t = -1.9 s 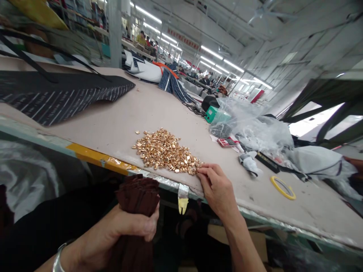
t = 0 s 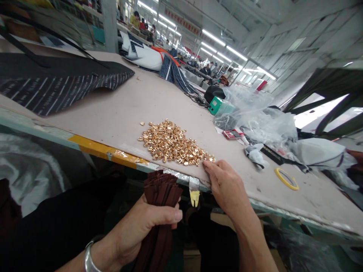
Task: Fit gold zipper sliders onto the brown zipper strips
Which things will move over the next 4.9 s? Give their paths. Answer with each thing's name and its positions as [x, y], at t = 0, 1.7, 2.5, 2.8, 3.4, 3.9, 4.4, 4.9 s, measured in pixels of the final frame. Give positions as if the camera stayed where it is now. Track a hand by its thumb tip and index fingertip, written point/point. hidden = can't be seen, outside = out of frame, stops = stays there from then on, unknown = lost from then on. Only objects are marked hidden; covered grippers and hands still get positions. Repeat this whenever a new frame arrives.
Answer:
bundle of brown zipper strips: [161, 208] hidden [162, 224] [163, 228] [178, 233] [172, 224] [172, 231] [170, 222]
brown zipper strip: hidden hidden hidden hidden [198, 222] [189, 246] [190, 255] [192, 248]
gold zipper slider: hidden hidden [193, 202] [191, 193] [195, 199] stops
right hand: [208, 170]/[200, 164] [218, 183]/[212, 180] [196, 214]/[191, 206] [194, 200]/[191, 196] [197, 220]/[200, 228] [197, 222]/[195, 222] [193, 223]/[194, 221] [203, 209]/[209, 221]

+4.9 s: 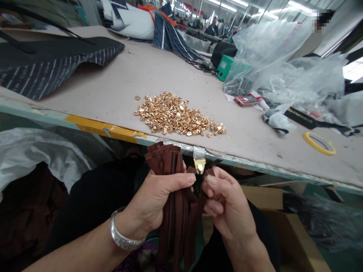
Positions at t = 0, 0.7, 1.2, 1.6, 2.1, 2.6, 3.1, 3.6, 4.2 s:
bundle of brown zipper strips: [172, 187] [175, 184] [177, 182] [175, 174] [175, 175] [173, 180] [174, 183] [172, 184] [166, 189]
brown zipper strip: [196, 209] [196, 207] [198, 206] [196, 201] [194, 198] [198, 187] [200, 187] [213, 186] [228, 137]
left hand: [197, 176]/[188, 173] [202, 175]/[193, 173] [203, 173]/[197, 172] [202, 168]/[194, 171] [200, 166]/[192, 169] [197, 163]/[190, 164] [201, 171]/[196, 157] [201, 192]/[195, 195] [194, 185]/[188, 179]
right hand: [207, 175]/[216, 187] [205, 174]/[214, 183] [203, 171]/[212, 180] [204, 167]/[210, 178] [203, 166]/[208, 178] [203, 150]/[203, 158] [198, 157]/[192, 158] [224, 151]/[220, 156] [213, 140]/[217, 143]

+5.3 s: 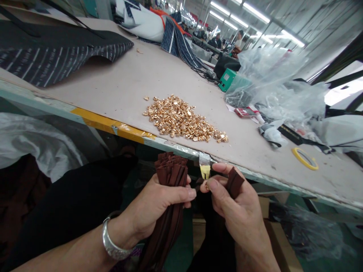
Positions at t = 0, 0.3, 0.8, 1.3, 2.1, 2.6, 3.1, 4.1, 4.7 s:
bundle of brown zipper strips: [170, 194] [171, 194] [172, 196] [183, 195] [188, 207] [183, 208] [182, 207] [180, 207] [183, 206]
brown zipper strip: [234, 184] [228, 179] [230, 177] [225, 201] [235, 199] [230, 207] [217, 209] [229, 205] [223, 211]
brown zipper strip: hidden hidden hidden hidden [207, 217] [202, 216] [202, 214] stops
gold zipper slider: hidden hidden hidden [224, 210] [224, 216] [225, 220] hidden hidden hidden
gold zipper slider: [206, 185] [204, 181] [205, 177] [205, 173] stops
left hand: [199, 192]/[192, 184] [199, 194]/[192, 186] [201, 196]/[194, 188] [215, 212]/[209, 196] [213, 197]/[208, 188] [208, 184]/[202, 183] [205, 186]/[198, 186] [204, 191]/[196, 185] [215, 212]/[203, 191]
right hand: [209, 177]/[211, 167] [207, 175]/[209, 165] [208, 169]/[210, 161] [198, 195]/[205, 196] [216, 191]/[214, 198] [196, 212]/[203, 191] [194, 206]/[193, 202] [201, 200]/[206, 210] [197, 211]/[200, 217]

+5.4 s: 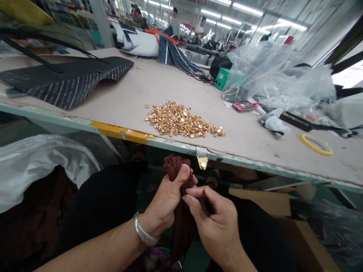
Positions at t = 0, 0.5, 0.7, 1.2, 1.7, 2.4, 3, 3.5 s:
bundle of brown zipper strips: [181, 198] [179, 194] [176, 191] [178, 194] [180, 193] [183, 179] [185, 176] [184, 175]
brown zipper strip: [206, 202] [220, 195] [222, 191] [221, 202] [222, 188] [227, 171] [224, 168] [227, 165]
brown zipper strip: [197, 202] [194, 207] [196, 205] [196, 209] [199, 200] [203, 194] [202, 191] [205, 183]
left hand: [186, 164]/[192, 174] [200, 179]/[193, 173] [197, 176]/[190, 168] [199, 178]/[191, 172] [200, 175]/[195, 172] [204, 173]/[201, 167] [206, 170]/[204, 165] [206, 165]/[203, 159]
right hand: [190, 196]/[187, 198] [199, 188]/[201, 198] [201, 187]/[203, 194] [202, 192]/[200, 193] [201, 181]/[202, 187] [209, 170]/[217, 180] [206, 166]/[213, 176] [209, 161]/[209, 169]

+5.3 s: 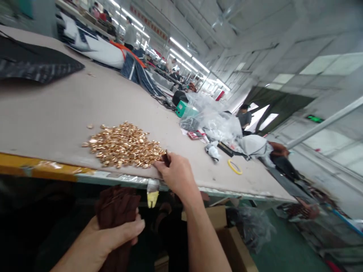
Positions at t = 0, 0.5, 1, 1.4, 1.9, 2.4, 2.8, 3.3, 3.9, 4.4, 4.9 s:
bundle of brown zipper strips: [118, 223] [122, 225] [125, 227] [121, 238] [115, 243] [121, 245] [121, 245] [129, 245] [125, 246] [123, 239] [128, 231]
brown zipper strip: [167, 159] [176, 173] [167, 229] [178, 234] [181, 222] [177, 209] [189, 214] [182, 217] [183, 232] [180, 213] [173, 209]
brown zipper strip: hidden hidden hidden hidden [173, 222] [179, 220] [183, 219] [176, 221] [177, 234] [174, 213] hidden
brown zipper strip: hidden hidden hidden hidden hidden hidden hidden [153, 238] [147, 253] [151, 252] [146, 251]
gold zipper slider: hidden hidden hidden [153, 216] [157, 206] [158, 203] stops
right hand: [159, 162]/[163, 165] [165, 173]/[164, 168] [159, 221]/[148, 216] [158, 221]/[154, 218] [154, 212]/[154, 217] [154, 206]/[155, 202] [156, 217]/[159, 206] [155, 224]/[157, 229] [159, 227]/[158, 228] [162, 212]/[155, 226] [158, 213]/[160, 226]

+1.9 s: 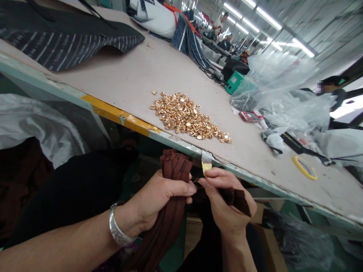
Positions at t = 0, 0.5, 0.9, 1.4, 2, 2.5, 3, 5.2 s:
bundle of brown zipper strips: [173, 193] [178, 196] [178, 196] [185, 199] [181, 198] [183, 192] [186, 187] [190, 187]
brown zipper strip: [239, 201] [232, 187] [250, 197] [237, 196] [239, 211] [235, 191] [227, 185] [239, 188]
brown zipper strip: [228, 197] [235, 198] [240, 198] [229, 198] [232, 210] [228, 189] hidden hidden
brown zipper strip: hidden hidden hidden [205, 202] [201, 213] [206, 214] [200, 210] [210, 203]
left hand: [199, 190]/[195, 187] [203, 197]/[200, 189] [202, 201]/[198, 195] [210, 210]/[206, 191] [207, 188]/[198, 181] [209, 182]/[207, 182] [209, 183]/[209, 186] [208, 173]/[197, 167]
right hand: [205, 181]/[208, 185] [204, 176]/[208, 172] [207, 186]/[212, 177] [207, 191]/[207, 197] [210, 196]/[212, 197] [216, 184]/[206, 193] [210, 183]/[210, 195] [210, 176]/[208, 181]

